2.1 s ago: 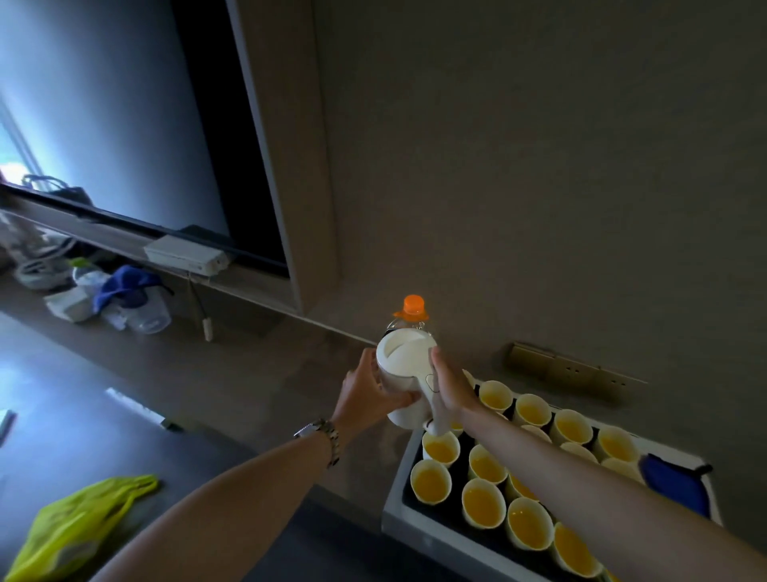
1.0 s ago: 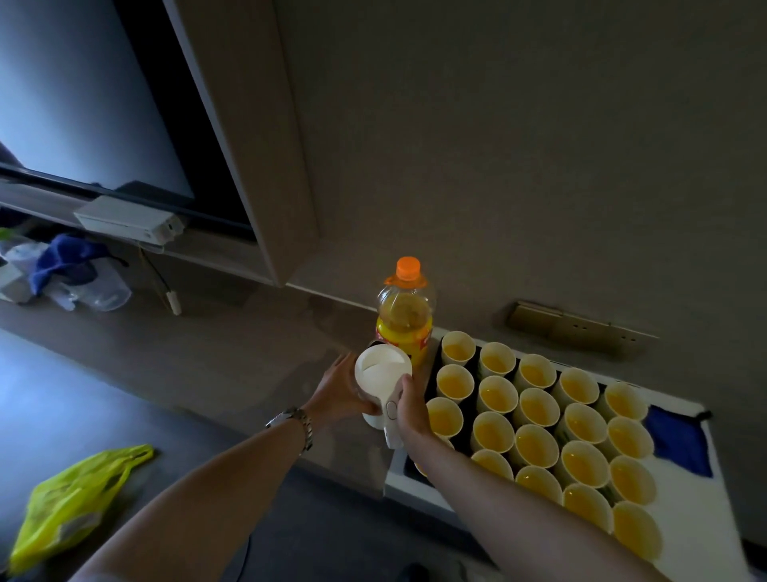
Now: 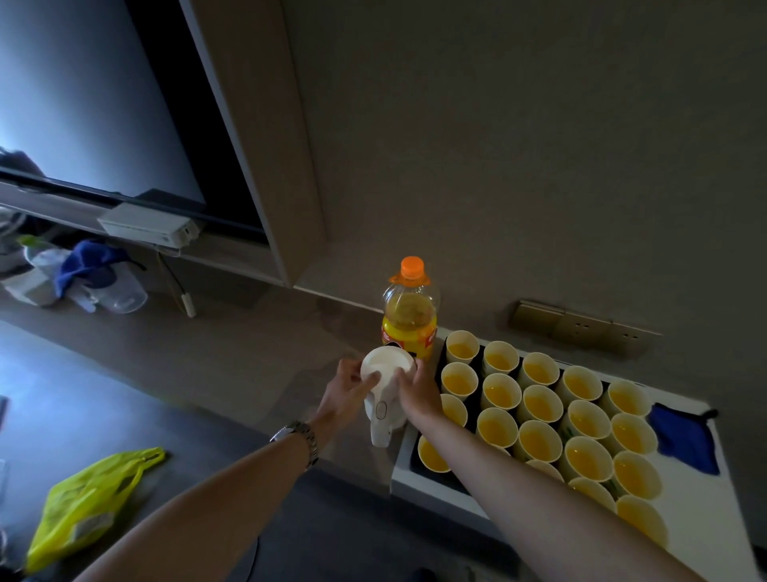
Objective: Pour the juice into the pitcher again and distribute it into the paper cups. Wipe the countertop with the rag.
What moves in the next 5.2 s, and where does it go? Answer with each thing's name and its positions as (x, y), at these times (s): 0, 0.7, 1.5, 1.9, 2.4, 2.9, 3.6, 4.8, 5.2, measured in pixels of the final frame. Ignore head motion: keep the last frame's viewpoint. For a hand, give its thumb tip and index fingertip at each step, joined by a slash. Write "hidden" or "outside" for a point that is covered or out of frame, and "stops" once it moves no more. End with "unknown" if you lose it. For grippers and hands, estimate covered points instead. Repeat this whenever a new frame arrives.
blue rag with black trim: (684, 437) (684, 437) (684, 437) (684, 437) (684, 437) (684, 437) (705, 443) (745, 445) (753, 457)
left hand: (379, 375)/(367, 372) (367, 364)/(372, 345) (405, 342)/(407, 349) (467, 358)/(466, 362) (569, 394)/(569, 399) (679, 429)/(681, 436) (684, 440)/(686, 422) (743, 417)/(738, 426) (758, 403)/(764, 406)
right hand: (396, 367)/(408, 358) (385, 383)/(402, 380) (400, 368)/(411, 381) (466, 381)/(468, 386) (565, 412)/(567, 419) (667, 445)/(671, 453) (709, 473)/(714, 467) (732, 462)/(750, 456) (738, 460)/(743, 450)

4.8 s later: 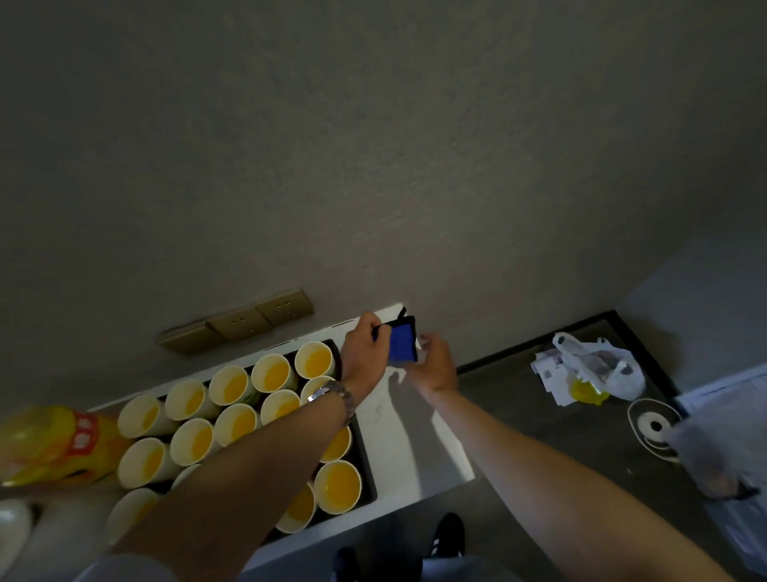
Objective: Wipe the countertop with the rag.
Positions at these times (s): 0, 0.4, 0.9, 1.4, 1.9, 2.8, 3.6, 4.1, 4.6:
blue rag with black trim: (401, 341) (398, 355) (397, 370) (385, 361) (403, 395) (386, 351) (377, 330) (396, 376) (412, 423)
left hand: (382, 324)/(382, 334) (373, 313)/(374, 316) (393, 380)/(383, 368) (366, 377)/(371, 370) (388, 396)/(382, 375) (387, 363)/(357, 345) (380, 344)/(353, 325) (399, 391)/(372, 369) (415, 442)/(388, 416)
right hand: (403, 359)/(417, 341) (397, 360)/(401, 347) (410, 368)/(411, 358) (405, 364)/(395, 356) (413, 382)/(419, 370) (390, 363)/(406, 330) (384, 342)/(397, 311) (402, 387)/(416, 352) (419, 437)/(433, 400)

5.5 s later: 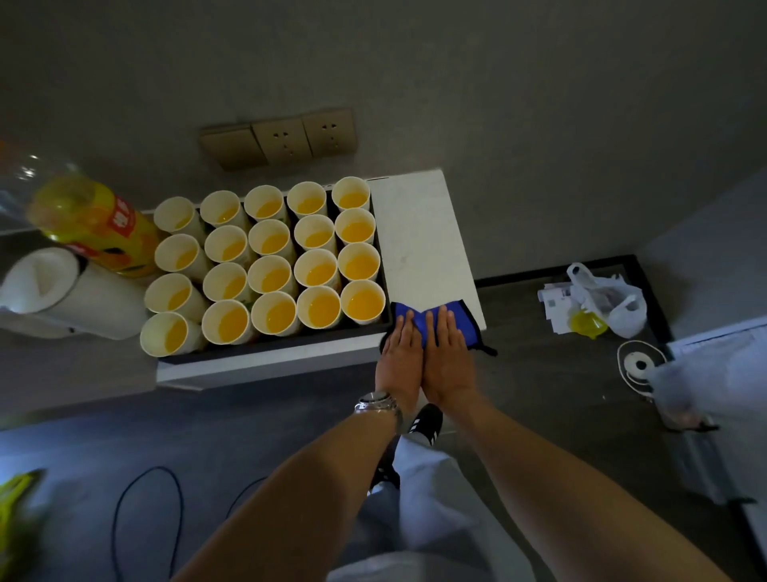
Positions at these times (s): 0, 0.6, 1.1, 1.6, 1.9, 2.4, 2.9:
blue rag with black trim: (431, 326) (413, 344) (367, 357) (258, 356) (187, 343) (74, 349) (113, 334)
left hand: (412, 357)/(414, 316) (409, 332)/(410, 309) (374, 348)/(375, 336) (249, 330)/(253, 323) (171, 326)/(170, 322) (54, 340)/(44, 335) (90, 339)/(89, 325)
right hand: (419, 355)/(433, 314) (410, 324)/(407, 342) (371, 328)/(368, 338) (251, 321)/(257, 339) (186, 320)/(199, 342) (126, 321)/(139, 337) (99, 290)/(104, 304)

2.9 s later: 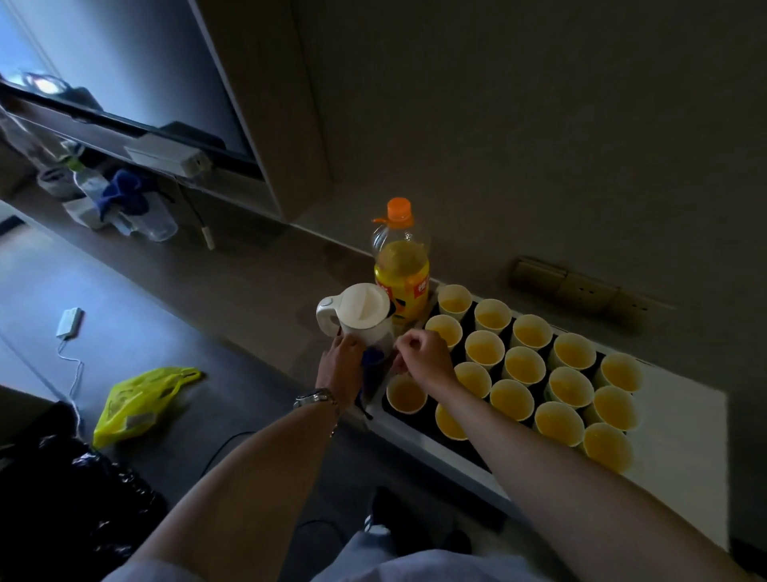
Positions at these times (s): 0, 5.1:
black tray of paper cups: (518, 383) (589, 409)
left hand: (358, 361)/(362, 349) (482, 361)/(473, 360)
right hand: (399, 341)/(395, 352) (703, 456)/(709, 473)

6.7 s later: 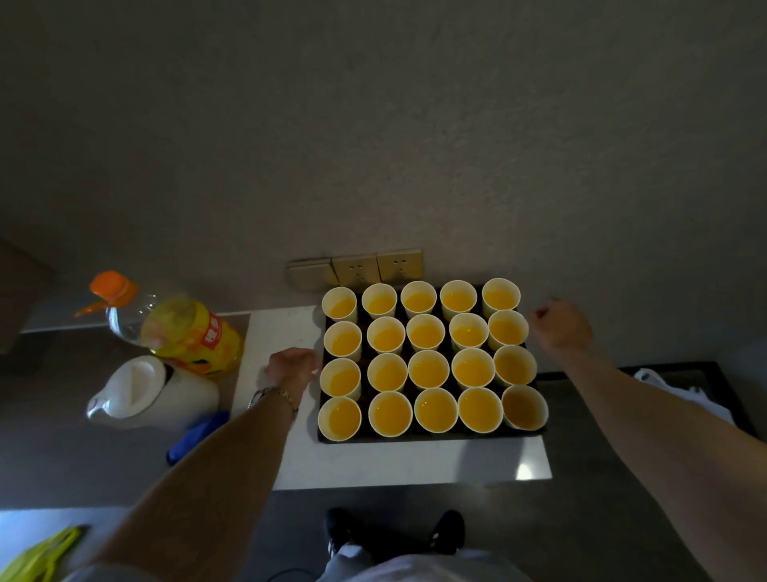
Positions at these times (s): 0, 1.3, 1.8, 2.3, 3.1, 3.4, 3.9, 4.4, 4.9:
blue rag with black trim: (198, 437) (164, 454) (195, 446) (203, 422) (235, 429) (229, 457) (259, 413) (266, 361) (283, 323)
left hand: (314, 358)/(315, 356) (227, 424)/(229, 404) (201, 422)/(209, 413) (219, 379)/(222, 378) (232, 429)/(232, 416) (240, 427)/(236, 432) (260, 434)/(260, 410) (268, 382)/(266, 351) (291, 343)/(280, 318)
right hand: (537, 316)/(538, 328) (269, 365)/(278, 368) (247, 407)/(253, 407) (244, 411)/(245, 409) (290, 415)/(286, 405) (262, 429)/(275, 429) (275, 436)/(302, 405) (285, 380)/(309, 347) (292, 342)/(317, 317)

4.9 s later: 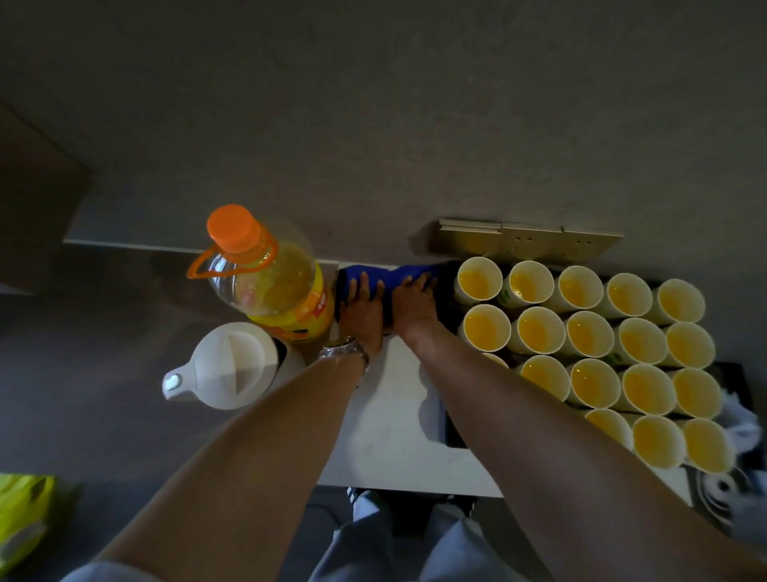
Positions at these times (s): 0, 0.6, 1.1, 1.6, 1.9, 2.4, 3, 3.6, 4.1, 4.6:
white pitcher: (243, 366) (243, 366) (243, 366) (243, 366) (243, 366) (243, 366) (243, 366) (243, 366) (251, 367) (275, 371)
blue rag with black trim: (391, 288) (388, 295) (379, 349) (374, 398) (378, 424) (404, 453) (367, 468) (222, 468) (193, 453) (227, 475)
left hand: (393, 313)/(377, 277) (389, 323)/(379, 287) (374, 384)/(371, 339) (367, 434)/(369, 386) (372, 463)/(374, 412) (399, 485)/(394, 436) (354, 446)/(354, 434) (221, 441)/(217, 452) (186, 410)/(177, 382) (218, 451)/(233, 445)
right hand: (381, 305)/(410, 279) (392, 311)/(406, 284) (387, 358)/(400, 331) (377, 427)/(392, 387) (379, 459)/(393, 416) (414, 490)/(411, 460) (371, 457)/(365, 458) (218, 443)/(215, 448) (167, 426)/(183, 394) (215, 438)/(241, 424)

